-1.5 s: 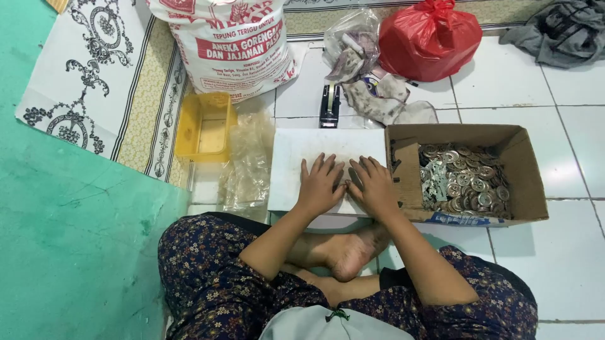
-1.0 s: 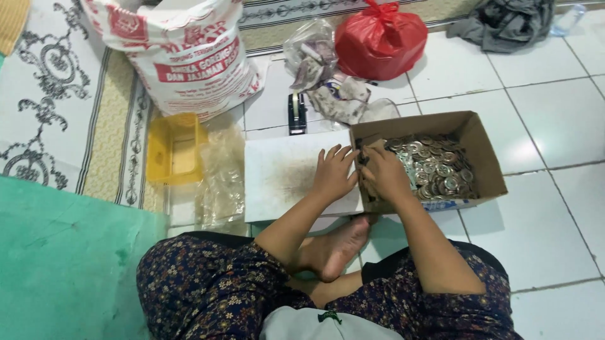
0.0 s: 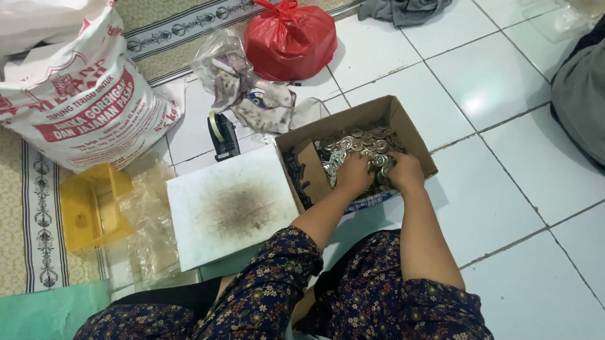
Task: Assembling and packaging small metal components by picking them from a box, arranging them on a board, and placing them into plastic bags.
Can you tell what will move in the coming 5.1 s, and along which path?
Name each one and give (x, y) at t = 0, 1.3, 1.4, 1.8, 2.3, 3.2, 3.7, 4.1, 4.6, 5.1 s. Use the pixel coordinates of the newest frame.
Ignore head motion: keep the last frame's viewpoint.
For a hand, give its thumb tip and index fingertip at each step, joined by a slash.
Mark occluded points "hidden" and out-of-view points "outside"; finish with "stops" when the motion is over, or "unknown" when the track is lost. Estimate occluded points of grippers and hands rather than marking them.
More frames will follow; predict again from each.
bunch of round metal discs: (380, 163) (373, 162) (374, 160) (372, 158) (368, 156) (274, 190) (240, 197) (237, 197) stops
left hand: (371, 173)/(371, 160) (371, 157)/(366, 156) (367, 155)/(360, 154) (374, 162)/(364, 155) (368, 160)/(356, 153) (270, 192)/(267, 186) (230, 203)/(222, 195) (250, 184)/(245, 177) (360, 167)/(362, 159) (373, 180)/(373, 170)
right hand: (393, 171)/(390, 152) (381, 166)/(383, 160) (383, 163)/(386, 157) (385, 158)/(385, 153) (385, 150)/(391, 145) (283, 188)/(283, 175) (249, 196)/(248, 182) (275, 183)/(271, 169) (384, 168)/(381, 158) (387, 172)/(383, 167)

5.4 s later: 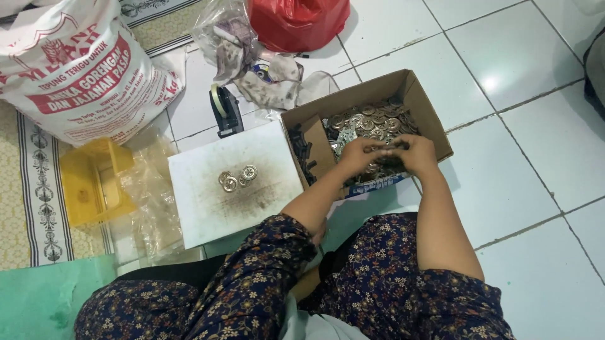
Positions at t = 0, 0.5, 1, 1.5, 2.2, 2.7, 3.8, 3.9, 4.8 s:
bunch of round metal discs: (388, 147) (387, 140) (384, 138) (372, 138) (248, 173) (243, 180) stops
left hand: (383, 149)/(384, 141) (382, 142)/(374, 138) (382, 140)/(363, 130) (372, 138)/(356, 130) (235, 175)/(229, 170) (216, 182)/(208, 177) (373, 160)/(380, 151) (374, 163)/(378, 153) (382, 145)/(373, 134)
right hand: (388, 156)/(391, 146) (390, 143)/(400, 130) (395, 139)/(402, 133) (378, 142)/(385, 133) (252, 174)/(256, 162) (262, 170)/(257, 156) (390, 160)/(388, 139) (390, 159)/(389, 141) (393, 133)/(398, 127)

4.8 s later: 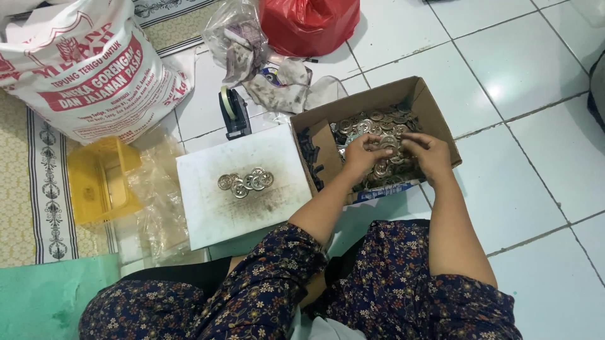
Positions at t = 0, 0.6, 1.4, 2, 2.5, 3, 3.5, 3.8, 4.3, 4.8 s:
bunch of round metal discs: (388, 144) (370, 151) (380, 146) (287, 167) (248, 186) (255, 185) stops
left hand: (389, 152)/(379, 141) (373, 159)/(363, 148) (375, 149)/(364, 144) (281, 167)/(278, 167) (243, 186)/(237, 186) (243, 177)/(237, 172) (364, 150)/(366, 144) (387, 162)/(390, 152) (388, 176)/(388, 161) (388, 172)/(385, 155)
right hand: (399, 141)/(404, 135) (399, 156)/(399, 150) (385, 147)/(392, 144) (293, 165)/(298, 153) (248, 186)/(253, 174) (274, 173)/(271, 163) (385, 152)/(385, 143) (406, 169)/(405, 155) (404, 172)/(404, 164) (407, 169)/(405, 161)

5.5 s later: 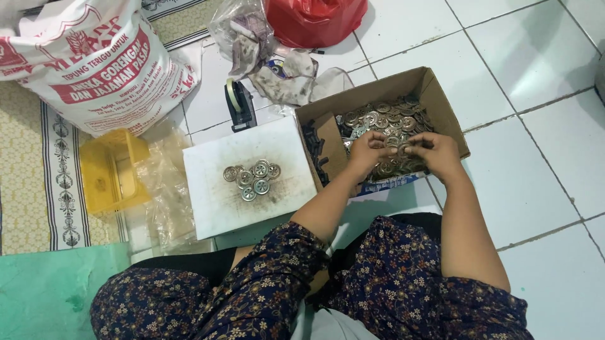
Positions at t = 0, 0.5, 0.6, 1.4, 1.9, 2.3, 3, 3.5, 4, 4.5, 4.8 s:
bunch of round metal discs: (397, 145) (376, 139) (358, 143) (253, 168) (256, 170) (258, 172) hidden hidden hidden hidden hidden
bunch of round metal discs: hidden hidden hidden hidden hidden hidden (404, 154) (406, 148) (380, 147) (396, 143) (385, 140)
left hand: (393, 150)/(384, 138) (372, 148)/(361, 136) (352, 153)/(341, 141) (239, 180)/(230, 168) (283, 159)/(280, 149) (391, 146)/(390, 140) (403, 165)/(402, 152) (405, 152)/(400, 147) (388, 152)/(375, 142) (389, 149)/(376, 135) (383, 144)/(372, 132)
right hand: (406, 150)/(408, 143) (382, 150)/(384, 134) (365, 154)/(365, 139) (261, 172)/(252, 159) (293, 158)/(287, 148) (419, 140)/(416, 130) (412, 159)/(409, 152) (410, 145)/(412, 138) (403, 164)/(407, 154) (414, 141)/(416, 137) (393, 140)/(398, 134)

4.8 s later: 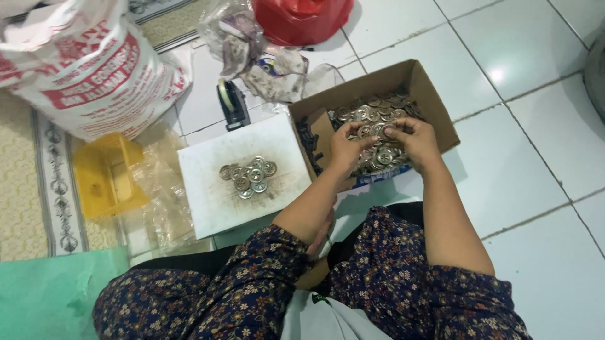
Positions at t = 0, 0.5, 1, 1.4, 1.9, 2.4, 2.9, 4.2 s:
bunch of round metal discs: (376, 131) (256, 154) (229, 173) (251, 172) hidden hidden hidden hidden
bunch of round metal discs: hidden hidden hidden hidden hidden hidden (392, 148) (366, 145)
left hand: (375, 136)/(364, 125) (267, 159)/(255, 150) (233, 179)/(218, 167) (237, 158)/(231, 151) (374, 139)/(376, 134) (390, 156)/(391, 143) (387, 156)/(386, 142) (367, 144)/(363, 138)
right hand: (384, 131)/(389, 126) (269, 150)/(272, 143) (241, 170)/(247, 162) (275, 153)/(273, 141) (403, 130)/(402, 123) (414, 142)/(415, 138) (406, 155)/(402, 143) (411, 148)/(413, 147)

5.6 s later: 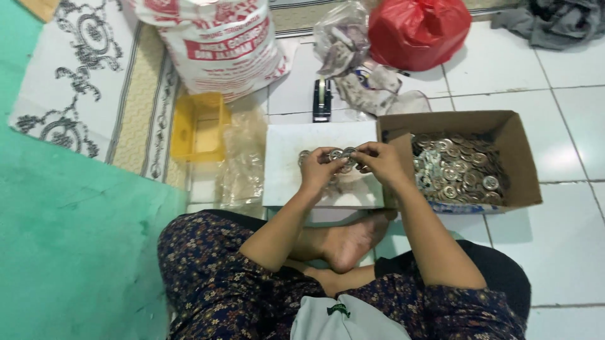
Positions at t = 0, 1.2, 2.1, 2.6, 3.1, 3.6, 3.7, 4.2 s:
bunch of round metal discs: (342, 158) (322, 163) hidden hidden hidden hidden hidden hidden
bunch of round metal discs: hidden hidden (468, 184) (474, 178) (456, 178) (444, 177) (448, 176) (459, 169)
left hand: (347, 160)/(337, 150) (458, 176)/(463, 171) (473, 187)/(467, 176) (477, 179)/(471, 173) (457, 171)/(451, 167) (443, 166)/(438, 168) (442, 164)/(437, 167) (459, 172)/(445, 163)
right hand: (354, 155)/(356, 151) (478, 186)/(479, 179) (479, 184)/(483, 178) (482, 179)/(489, 169) (471, 180)/(474, 176) (482, 182)/(487, 171) (481, 177)/(487, 169) (465, 177)/(473, 173)

